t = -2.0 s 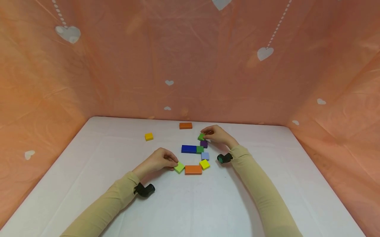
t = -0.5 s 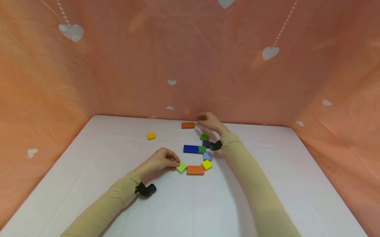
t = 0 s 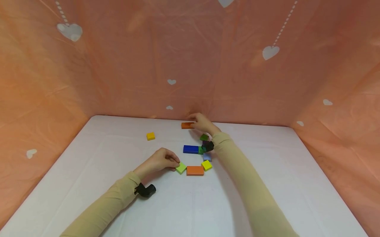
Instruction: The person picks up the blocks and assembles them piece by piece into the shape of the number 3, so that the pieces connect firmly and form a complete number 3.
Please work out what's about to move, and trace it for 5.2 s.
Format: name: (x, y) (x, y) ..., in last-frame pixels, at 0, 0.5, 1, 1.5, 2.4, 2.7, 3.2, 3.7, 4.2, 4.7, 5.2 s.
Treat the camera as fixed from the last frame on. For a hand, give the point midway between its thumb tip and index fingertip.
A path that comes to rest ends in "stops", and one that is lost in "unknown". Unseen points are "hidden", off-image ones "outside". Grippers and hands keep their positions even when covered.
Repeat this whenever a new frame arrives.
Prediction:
orange rectangular block: (187, 126) (187, 125) (186, 128) (189, 130) (194, 132) stops
right hand: (186, 122) (184, 126) (183, 127) (185, 129) (189, 132) (190, 132) (190, 132) (191, 130) (195, 129) stops

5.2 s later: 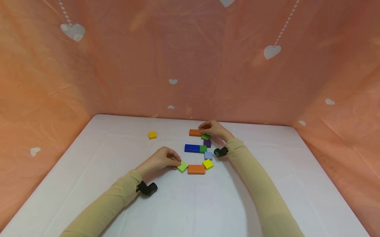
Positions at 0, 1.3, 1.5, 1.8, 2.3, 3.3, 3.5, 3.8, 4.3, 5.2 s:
yellow square block: (152, 135) (152, 135) (152, 135) (152, 135) (152, 135) (169, 133) (175, 134) (180, 135) (184, 134) (185, 133)
left hand: (178, 163) (144, 131) (145, 133) (148, 134) (149, 135) (166, 134) (173, 135) (178, 135) (182, 134) (183, 134)

